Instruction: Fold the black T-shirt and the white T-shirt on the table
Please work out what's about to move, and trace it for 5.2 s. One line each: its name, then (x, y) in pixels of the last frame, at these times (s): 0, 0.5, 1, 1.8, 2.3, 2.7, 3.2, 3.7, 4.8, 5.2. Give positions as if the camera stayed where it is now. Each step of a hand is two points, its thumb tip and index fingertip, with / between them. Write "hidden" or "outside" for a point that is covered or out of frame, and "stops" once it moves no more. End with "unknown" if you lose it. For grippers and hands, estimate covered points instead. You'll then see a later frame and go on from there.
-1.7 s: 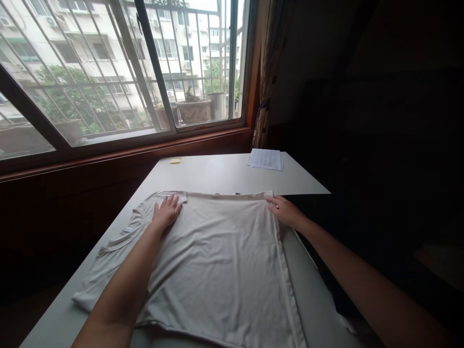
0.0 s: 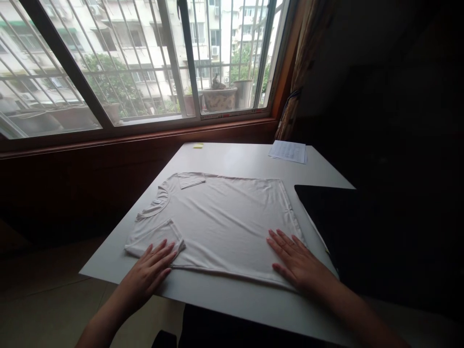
left hand: (166, 269)/(177, 251) (146, 248)/(153, 233) (144, 244)/(152, 229) (141, 234)/(148, 220) unknown
right hand: (273, 265)/(265, 240) (211, 269)/(205, 265) (177, 279)/(172, 269) (180, 276)/(172, 269) (187, 251)/(182, 246) (182, 249)/(185, 250) (181, 252)/(181, 246) (189, 246)/(186, 246) (184, 281)/(170, 272) (183, 304)/(170, 282)

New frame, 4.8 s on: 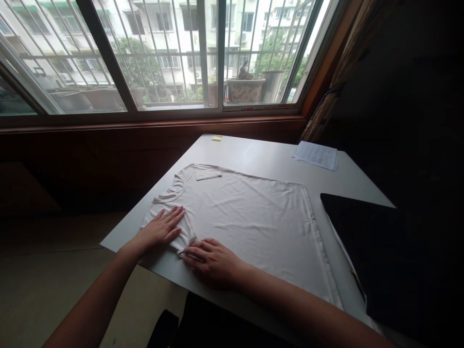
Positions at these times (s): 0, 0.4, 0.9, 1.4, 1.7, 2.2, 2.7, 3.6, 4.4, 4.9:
left hand: (180, 230)/(187, 213) (187, 219)/(192, 204) (186, 203)/(188, 191) (191, 196)/(193, 185) (213, 185)/(214, 176) (220, 187)/(224, 182) (207, 260)/(206, 264) (209, 263)/(206, 271) (205, 264)/(206, 271) (206, 266)/(212, 269)
right hand: (194, 271)/(181, 260) (191, 294)/(180, 269) (189, 272)/(183, 245) (205, 263)/(196, 242) (236, 201)/(236, 190) (244, 230)/(240, 216) (257, 285)/(258, 289) (264, 288)/(267, 295) (265, 288)/(264, 291) (237, 280)/(239, 281)

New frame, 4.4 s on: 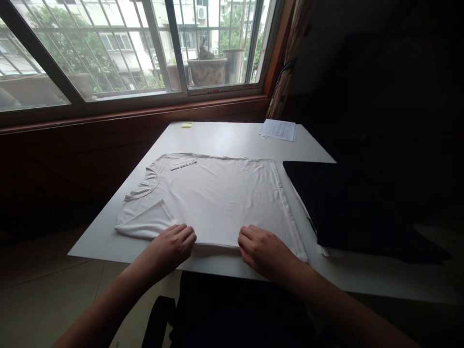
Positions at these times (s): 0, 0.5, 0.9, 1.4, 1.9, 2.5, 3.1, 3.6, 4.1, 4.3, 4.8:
left hand: (187, 242)/(190, 248) (189, 244)/(195, 245) (191, 247)/(194, 250) (187, 244)/(188, 249) (195, 248)/(194, 253) (207, 246)/(206, 250) (206, 244)/(208, 250) (211, 246)/(209, 251) (229, 248)/(226, 253) (226, 249)/(227, 253) (227, 247)/(229, 249)
right hand: (243, 247)/(243, 250) (219, 248)/(221, 248) (222, 248)/(225, 252) (237, 250)/(234, 250) (237, 251)/(239, 256) (237, 252)/(236, 253) (249, 250)/(241, 251) (275, 251)/(270, 255) (269, 252)/(269, 256) (269, 253)/(270, 257) (274, 249)/(270, 252)

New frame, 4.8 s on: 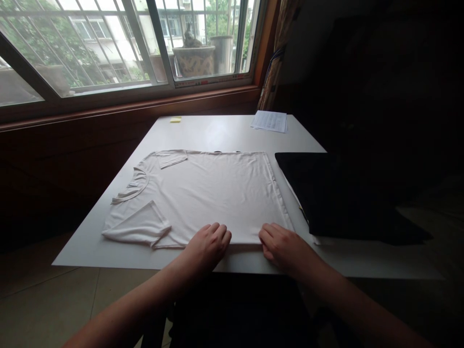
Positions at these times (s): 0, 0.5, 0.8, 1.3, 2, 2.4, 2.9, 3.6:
left hand: (221, 243)/(223, 245) (218, 246)/(221, 250) (225, 248)/(226, 252) (238, 246)/(239, 248) (236, 244)/(238, 247) (235, 245)/(239, 248) (248, 248)/(244, 250) (252, 243)/(253, 244)
right hand: (268, 242)/(264, 245) (280, 240)/(275, 245) (285, 250)/(281, 253) (281, 247)/(280, 251) (292, 243)/(286, 249) (308, 246)/(293, 248) unknown

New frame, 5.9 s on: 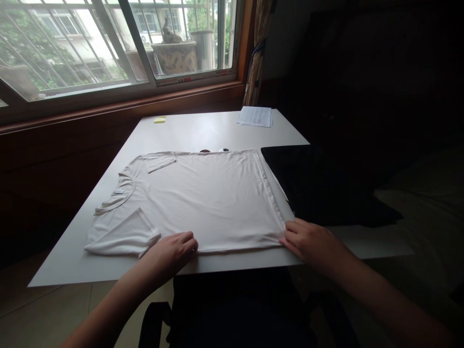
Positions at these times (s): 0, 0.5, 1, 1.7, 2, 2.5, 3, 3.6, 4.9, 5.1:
left hand: (193, 249)/(191, 255) (194, 252)/(197, 254) (195, 250)/(197, 254) (171, 261)/(184, 256) (155, 261)/(166, 256) (154, 253)/(157, 256) (149, 257)/(155, 259) (151, 251)/(156, 254) (134, 257)/(141, 263) (142, 253)/(146, 259)
right hand: (283, 236)/(290, 244) (234, 252)/(238, 252) (234, 241)/(231, 248) (241, 258)/(230, 249) (245, 258)/(231, 250) (227, 250)/(236, 255) (190, 251)/(196, 253) (192, 252)/(190, 251) (244, 258)/(226, 257) (247, 260)/(228, 258)

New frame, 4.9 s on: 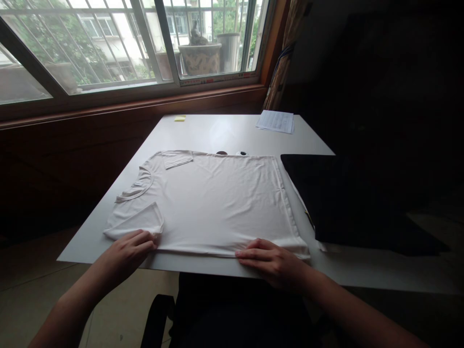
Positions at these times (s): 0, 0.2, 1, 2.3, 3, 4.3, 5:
left hand: (149, 248)/(154, 254) (156, 245)/(159, 252) (213, 245)/(221, 221) unknown
right hand: (256, 266)/(237, 262) (259, 269)/(239, 264) (275, 244)/(263, 239) (262, 235)/(262, 210) (257, 236)/(258, 211) (233, 163)/(239, 154) unknown

